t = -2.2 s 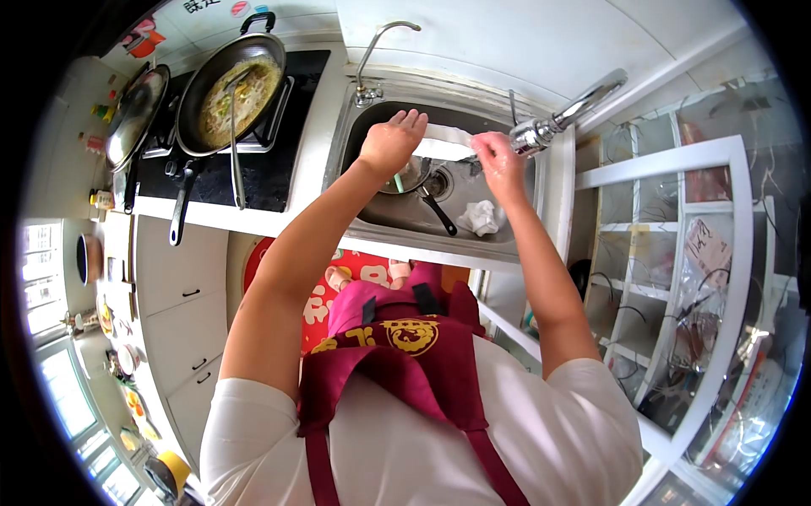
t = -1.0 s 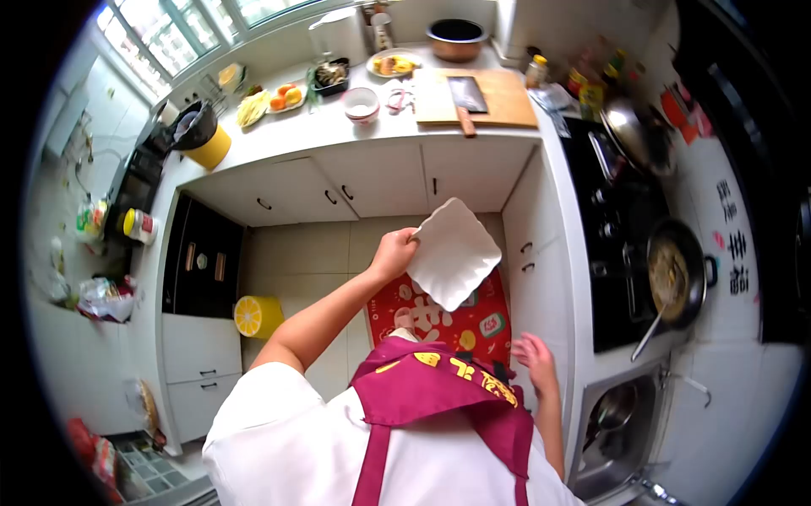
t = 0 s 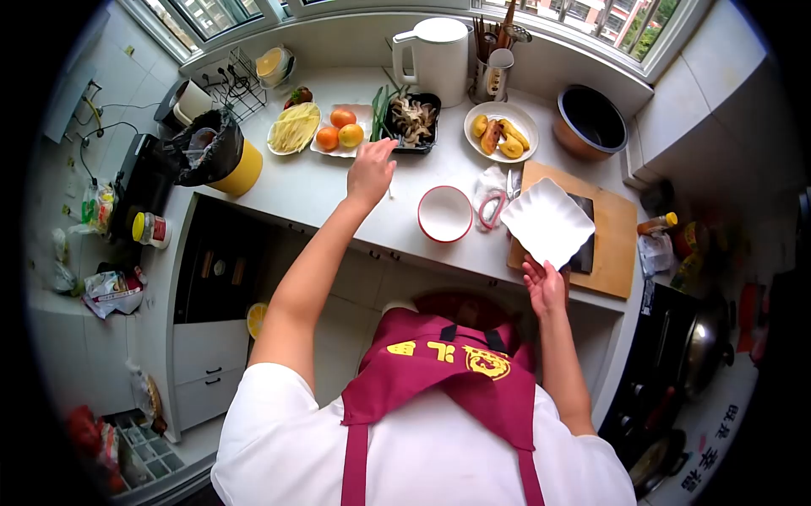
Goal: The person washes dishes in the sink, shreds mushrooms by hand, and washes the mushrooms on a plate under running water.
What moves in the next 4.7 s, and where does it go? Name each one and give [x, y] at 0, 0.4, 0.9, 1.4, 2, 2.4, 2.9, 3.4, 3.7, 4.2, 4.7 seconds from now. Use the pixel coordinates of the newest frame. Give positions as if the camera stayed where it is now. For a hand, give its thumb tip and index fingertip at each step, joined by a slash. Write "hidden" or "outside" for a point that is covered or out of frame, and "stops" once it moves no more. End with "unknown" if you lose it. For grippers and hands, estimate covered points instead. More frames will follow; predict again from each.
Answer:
white square scalloped plate: [547, 223] [547, 203] stops
cleaver with wooden handle: [583, 247] [583, 247] [583, 247] [584, 241] [611, 246] [577, 204] [437, 109] [410, 99] [389, 91] [402, 119] [411, 125]
oyster mushroom cluster: [411, 119] [416, 116] [403, 97] [400, 115] [413, 128] [416, 124] [411, 117] [403, 112] [411, 106] [401, 108] [400, 114]
left hand: [394, 162]/[397, 141] [400, 110]/[412, 100] [389, 91]/[389, 90] [384, 104]/[389, 103] [407, 118]/[412, 110] [416, 140]/[402, 101] [401, 122]/[401, 106] [394, 110]/[400, 107] [397, 118]/[397, 113] [387, 117]/[386, 112] [391, 118]/[389, 116]
right hand: [547, 262]/[537, 256] [536, 246]/[525, 242] [447, 116]/[456, 111] [569, 246]/[584, 244] [598, 283]/[616, 262] [554, 242]/[575, 233] [453, 153]/[461, 132] [416, 135]/[424, 120] [412, 129]/[417, 111] [428, 155]/[429, 137] [434, 159]/[437, 147]

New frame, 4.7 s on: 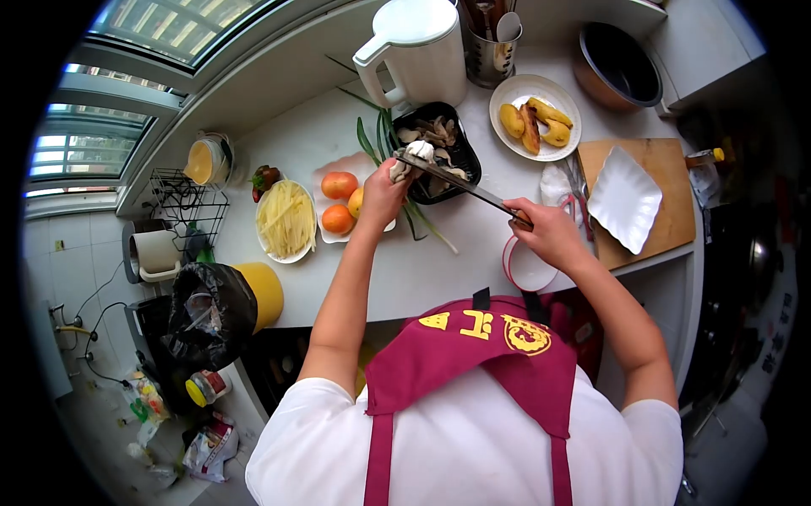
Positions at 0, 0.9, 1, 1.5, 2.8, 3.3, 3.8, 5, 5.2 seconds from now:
cleaver with wooden handle: [456, 182] [435, 141] [415, 144] [402, 152] [653, 172] [666, 200] stops
oyster mushroom cluster: [416, 157] [407, 158] [404, 155] [431, 143] [414, 157] [430, 152] [412, 150] [382, 167] [377, 171]
left hand: [413, 173]/[408, 170] [407, 173]/[412, 168] [413, 168]/[415, 161] [426, 167]/[425, 163] [402, 167]/[396, 152] [415, 171]/[417, 152] [407, 169]/[398, 146] [390, 175]/[388, 160] [372, 177]/[380, 163]
right hand: [513, 223]/[507, 204] [495, 199]/[492, 179] [484, 200]/[481, 176] [475, 207]/[470, 178] [660, 222]/[672, 206] [660, 232]/[672, 227] [628, 185]/[645, 166] [439, 140]/[438, 143] [428, 147]/[430, 138]

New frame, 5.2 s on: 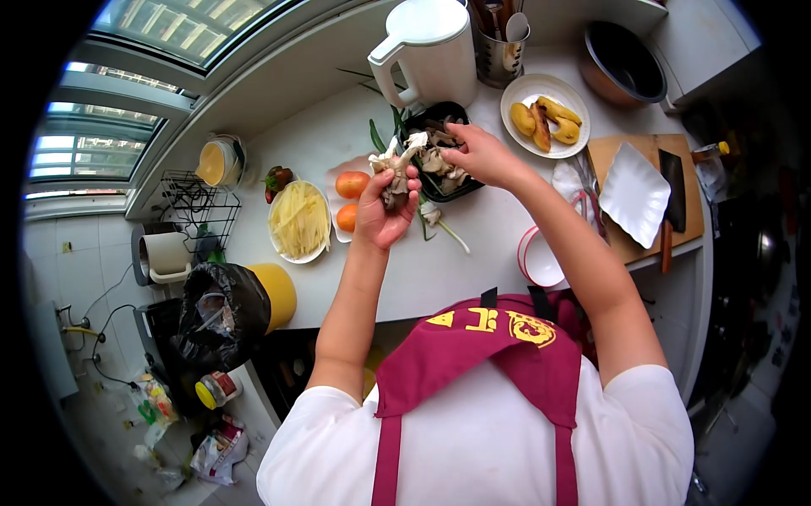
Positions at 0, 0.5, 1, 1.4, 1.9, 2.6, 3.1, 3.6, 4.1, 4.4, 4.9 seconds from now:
oyster mushroom cluster: [394, 167] [400, 180] [411, 182] [396, 197] [405, 201] [409, 192] [400, 191] [398, 184] [358, 217] [364, 221] [440, 237]
small mushroom stem piece: [430, 213] [430, 213] [430, 213] [430, 213] [430, 213] [430, 213] [430, 213] [430, 213] [430, 213] [461, 220] [539, 241]
left hand: [389, 172]/[397, 159] [410, 188]/[402, 169] [418, 190]/[410, 171] [404, 206]/[404, 188] [416, 213]/[420, 196] [421, 202]/[424, 184] [408, 194]/[413, 182] [409, 187]/[408, 176] [359, 216]/[362, 205] [357, 218]/[367, 204] [438, 239]/[446, 222]
right hand: [443, 144]/[444, 135] [442, 132]/[448, 150] [428, 156]/[438, 168] [452, 149]/[465, 151] [429, 162]/[435, 158] [431, 176]/[430, 169] [448, 148]/[439, 130] [427, 173]/[426, 184] [457, 161]/[450, 130] [434, 216]/[427, 203] [552, 241]/[535, 237]

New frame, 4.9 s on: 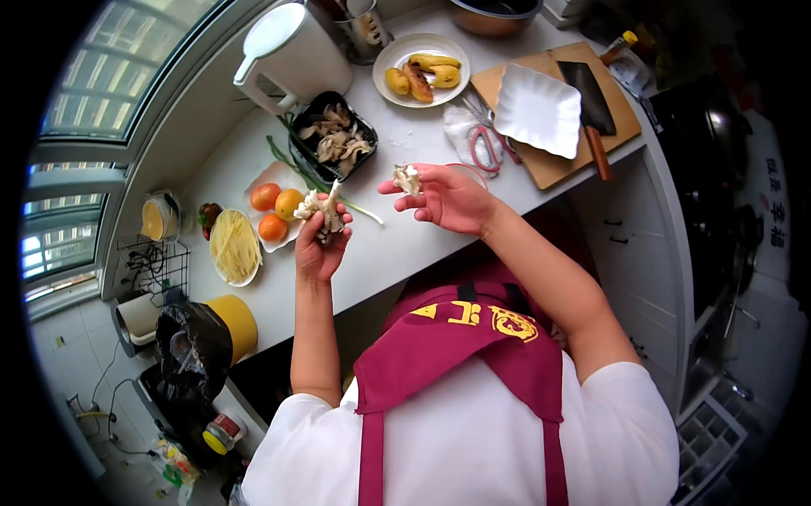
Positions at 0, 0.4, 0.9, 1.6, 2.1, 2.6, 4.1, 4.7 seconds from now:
oyster mushroom cluster: [322, 213] [621, 281] [689, 414] [709, 378] [717, 374] [723, 372] [710, 367] [705, 372]
small mushroom stem piece: [407, 180] [634, 336] [602, 451] [696, 402] hidden hidden hidden hidden
chrome faucet lever: hidden hidden hidden [749, 376] [738, 369] [729, 358] stops
left hand: [318, 214]/[326, 196] [623, 286]/[629, 267] [688, 421]/[688, 408] [707, 389]/[707, 377] [716, 381]/[717, 372] [722, 378]/[723, 371] [713, 366]/[710, 370] [710, 368]/[708, 370]
right hand: [419, 174]/[401, 177] [629, 337]/[628, 331] [599, 450]/[601, 447] [698, 400]/[698, 395] [729, 372]/[729, 369] [722, 379]/[720, 375] [715, 383]/[715, 381] [726, 362]/[718, 368]

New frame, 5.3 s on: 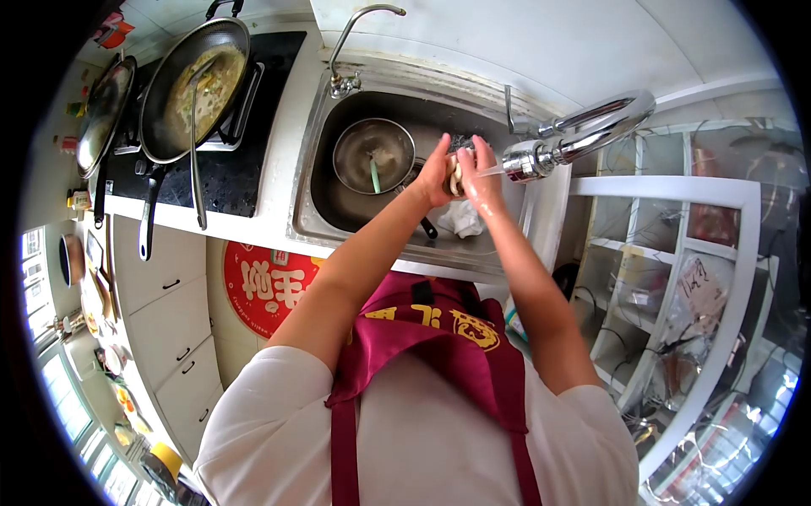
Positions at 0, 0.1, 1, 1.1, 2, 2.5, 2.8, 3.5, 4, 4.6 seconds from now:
oyster mushroom cluster: [455, 175] [457, 176] [474, 190] [471, 188] [391, 200] [334, 212] [191, 294] [130, 343] [116, 365] [98, 361]
domed steel wok lid: [105, 114] [105, 114] [105, 114] [105, 114] [105, 114] [105, 114] [105, 114] [99, 122] [117, 105] [111, 80]
left hand: [456, 143]/[479, 153] [461, 146]/[482, 154] [487, 162]/[486, 171] [484, 161]/[481, 173] [461, 160]/[474, 184] [317, 175]/[343, 200] [175, 266]/[188, 278] [120, 337]/[123, 334] [111, 368]/[110, 361] [92, 365]/[92, 356]
right hand: [464, 150]/[477, 136] [465, 157]/[480, 141] [499, 85]/[501, 85] [513, 87]/[513, 86] [470, 159]/[454, 163] [371, 136]/[383, 120] [207, 184]/[218, 149] [68, 140]/[64, 134] [79, 119]/[81, 113] unknown

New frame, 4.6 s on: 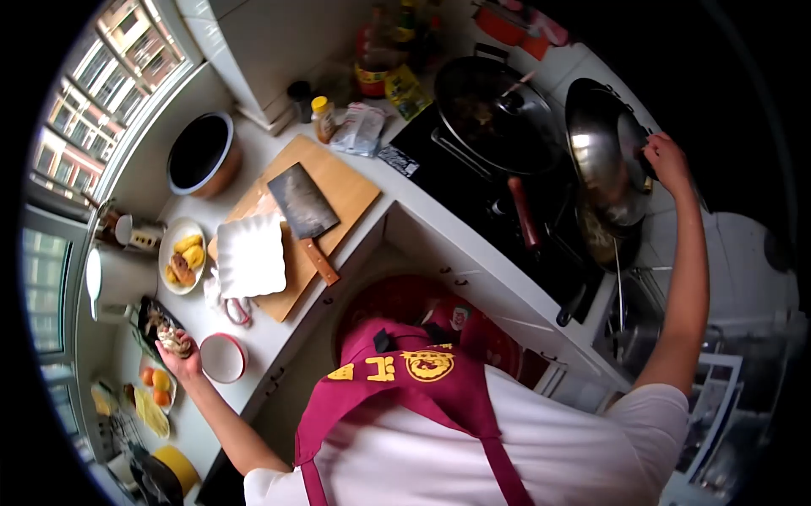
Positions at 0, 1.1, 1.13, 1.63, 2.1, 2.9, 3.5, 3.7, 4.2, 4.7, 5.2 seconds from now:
oyster mushroom cluster: [175, 340] [225, 307] [227, 308] [236, 336] [247, 348] [241, 339] [212, 385] [181, 360] [166, 421] outside outside
domed steel wok lid: [608, 152] [599, 208] [599, 208] [599, 208] [599, 208] [599, 208] [599, 208] hidden hidden hidden hidden
glass lid with knob: [498, 111] [498, 111] [498, 111] [498, 111] [498, 111] [498, 111] [442, 104] [280, 139] [127, 175] [64, 338] hidden
left hand: [156, 336]/[164, 325] [203, 296]/[216, 287] [204, 297]/[218, 288] [212, 325]/[225, 317] [223, 339]/[234, 329] [215, 330]/[228, 319] [187, 381]/[196, 370] [160, 357]/[168, 348] [155, 425]/[157, 415] outside outside
right hand: [650, 148]/[655, 150] [509, 218]/[518, 227] [504, 214]/[512, 224] [490, 205]/[501, 212] [492, 208]/[507, 203] [521, 107]/[534, 101] [443, 68]/[459, 56] [273, 96]/[288, 78] [124, 162]/[125, 154] [58, 337]/[59, 337] unknown

